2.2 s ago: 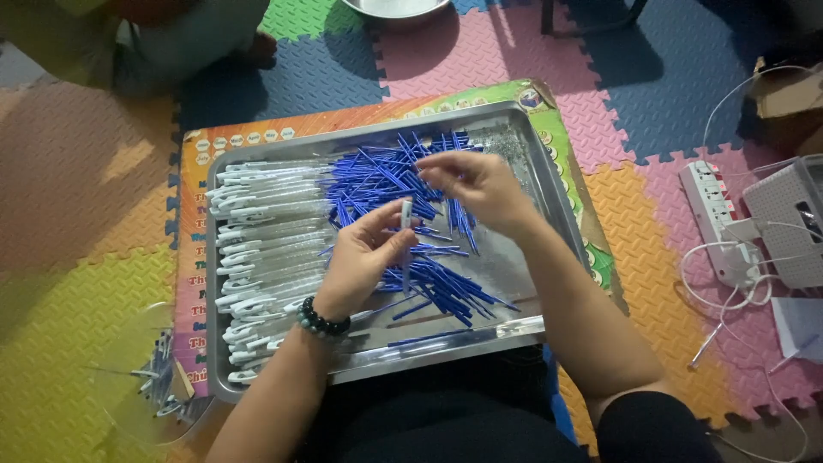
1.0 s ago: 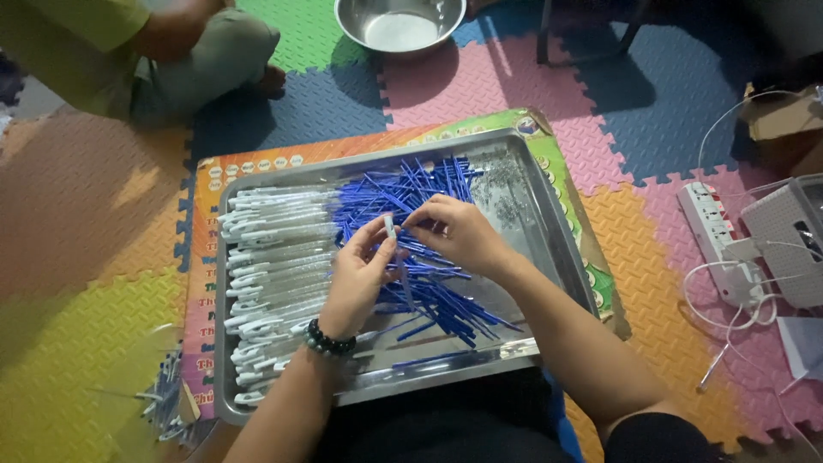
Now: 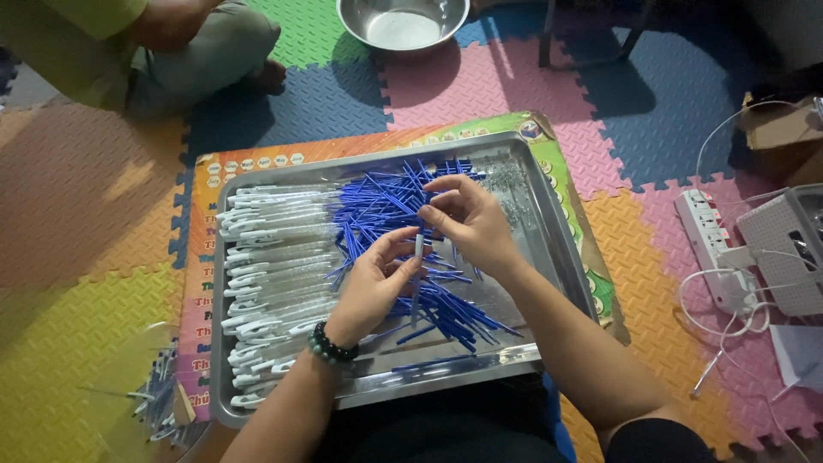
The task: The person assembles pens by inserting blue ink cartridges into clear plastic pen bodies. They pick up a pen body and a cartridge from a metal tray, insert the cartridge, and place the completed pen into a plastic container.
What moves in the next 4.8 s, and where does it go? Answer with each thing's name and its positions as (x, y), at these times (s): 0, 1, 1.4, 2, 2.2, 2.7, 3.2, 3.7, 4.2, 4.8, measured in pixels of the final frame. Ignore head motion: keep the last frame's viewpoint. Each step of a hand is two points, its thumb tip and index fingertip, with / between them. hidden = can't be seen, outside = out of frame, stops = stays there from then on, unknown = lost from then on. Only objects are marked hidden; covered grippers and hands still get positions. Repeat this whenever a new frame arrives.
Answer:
right hand: (422, 210)/(425, 185) (423, 206)/(422, 187) (421, 212)/(422, 193) (419, 219)/(425, 205) (419, 215)/(415, 202) (416, 218)/(413, 198) (417, 218)/(416, 188) (416, 214)/(415, 215) (410, 226)/(413, 231) (412, 225)/(413, 229)

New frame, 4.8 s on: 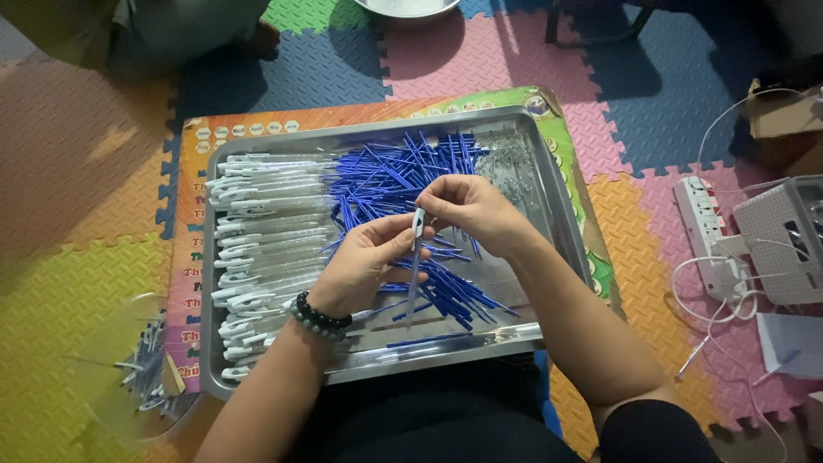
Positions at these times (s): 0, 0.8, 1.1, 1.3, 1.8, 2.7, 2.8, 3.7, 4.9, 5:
clear pen body with white clip: (414, 264) (412, 260) (412, 262) (415, 260) (406, 246) (199, 250) (52, 314) hidden hidden hidden
blue ink cartridge: (413, 273) (411, 269) (411, 272) (414, 269) (406, 257) hidden hidden hidden hidden hidden
left hand: (416, 232)/(427, 216) (419, 226)/(425, 211) (419, 226)/(425, 212) (422, 226)/(428, 210) (402, 213)/(407, 196) (213, 242)/(200, 234) (5, 295)/(22, 282) (262, 254)/(281, 249) (413, 208)/(407, 183) (425, 217)/(423, 195)
right hand: (416, 200)/(416, 204) (418, 202)/(423, 204) (416, 204)/(420, 206) (416, 197)/(421, 198) (436, 171)/(437, 169) (483, 143)/(480, 135) (494, 167)/(496, 161) (484, 197)/(478, 179) (442, 187)/(443, 171) (441, 183)/(444, 168)

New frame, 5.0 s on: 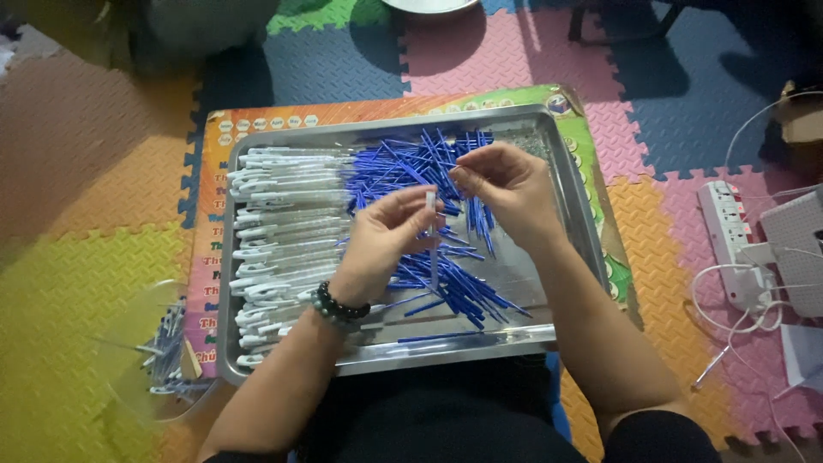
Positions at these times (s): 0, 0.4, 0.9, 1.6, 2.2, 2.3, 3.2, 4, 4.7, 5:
clear pen body with white clip: (432, 240) (433, 249) (427, 250) (390, 220) (410, 238) (411, 238) (430, 261) (421, 248) stops
blue ink cartridge: hidden hidden hidden hidden (452, 206) (452, 206) (460, 181) (421, 260) stops
left hand: (435, 211)/(434, 189) (441, 226)/(440, 205) (438, 225)/(437, 206) (379, 187)/(374, 157) (409, 207)/(408, 175) (410, 207)/(409, 177) (439, 234)/(443, 210) (421, 219)/(422, 188) stops
right hand: (452, 177)/(456, 162) (437, 198)/(442, 185) (438, 202)/(443, 191) (408, 252)/(414, 238) (437, 206)/(435, 193) (439, 204)/(437, 192) (466, 157)/(473, 129) (493, 200)/(490, 197) (487, 202)/(494, 195) (490, 207)/(491, 199)

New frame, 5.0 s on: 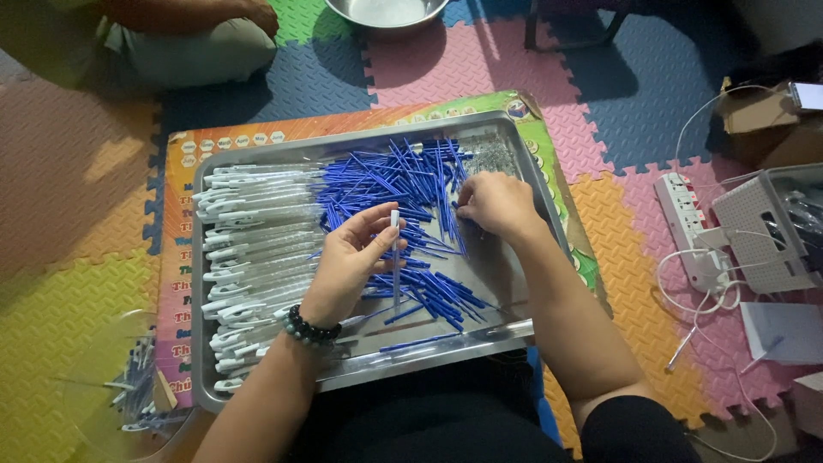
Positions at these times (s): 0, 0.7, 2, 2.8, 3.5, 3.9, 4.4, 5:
left hand: (395, 230)/(396, 203) (392, 224)/(394, 202) (390, 224)/(387, 203) (402, 234)/(399, 209) (398, 232)/(402, 211) (400, 233)/(406, 211) (401, 237)/(406, 216) (403, 239)/(407, 219)
right hand: (460, 212)/(461, 205) (427, 199)/(418, 188) (399, 228)/(400, 218) (402, 203)/(406, 157) (408, 195)/(410, 161) (410, 196)/(411, 165) (410, 194)/(407, 181) (410, 197)/(410, 189)

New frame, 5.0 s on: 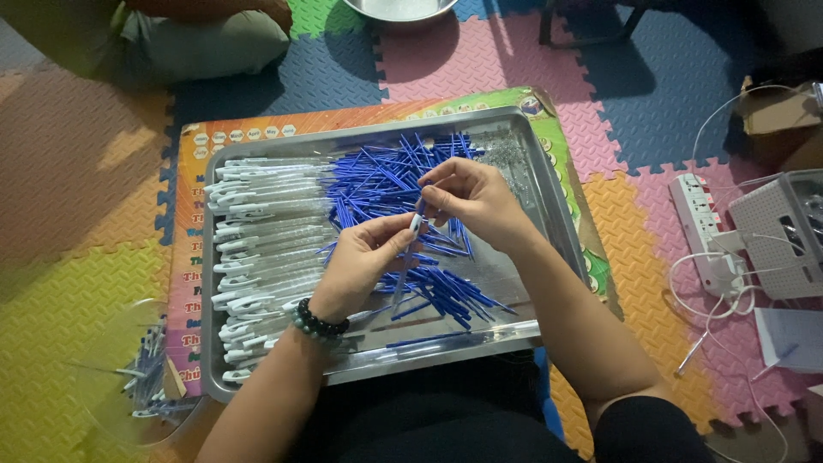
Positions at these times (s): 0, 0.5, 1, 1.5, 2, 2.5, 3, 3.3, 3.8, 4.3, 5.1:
right hand: (420, 192)/(421, 183) (420, 193)/(426, 185) (422, 189)/(419, 182) (412, 204)/(413, 197) (416, 194)/(416, 202) (408, 205)/(406, 208) (415, 200)/(410, 201) (412, 205)/(413, 210) (407, 205)/(414, 212) (404, 211)/(411, 217) (408, 206)/(413, 217)

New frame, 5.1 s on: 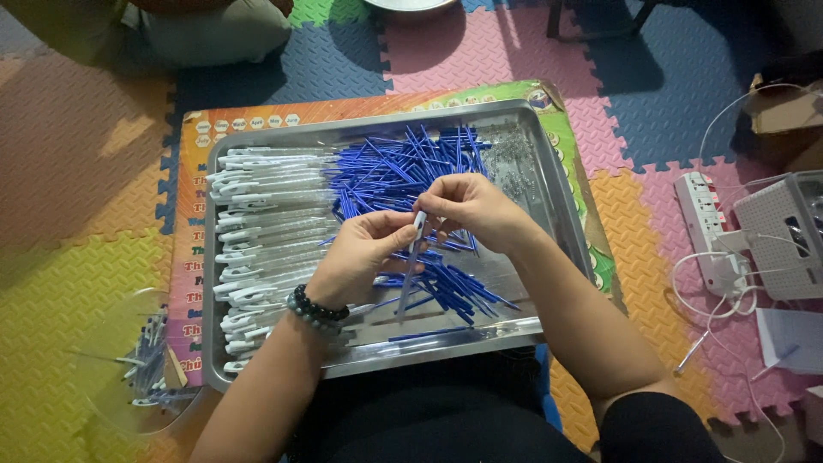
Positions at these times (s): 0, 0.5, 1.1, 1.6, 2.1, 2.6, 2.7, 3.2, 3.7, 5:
clear pen body with white clip: (411, 264) (413, 265) (413, 262) (413, 263) (353, 224) (70, 359) (104, 372) hidden hidden hidden
blue ink cartridge: (409, 273) (410, 274) (411, 271) (411, 272) (356, 236) (84, 366) (112, 376) hidden hidden hidden
left hand: (420, 227)/(424, 217) (423, 228)/(425, 217) (420, 225)/(425, 216) (417, 224)/(426, 214) (345, 198)/(325, 149) (44, 332)/(25, 335) (86, 352)/(68, 348) (72, 271)/(40, 253) (318, 220)/(320, 225) (287, 207)/(296, 193)
right hand: (414, 200)/(418, 211) (410, 202)/(425, 213) (415, 195)/(419, 205) (414, 195)/(417, 204) (456, 184)/(455, 181) (437, 222)/(441, 224) (438, 218)/(442, 220) (458, 192)/(452, 170) (458, 193)/(453, 179) (424, 229)/(425, 222)

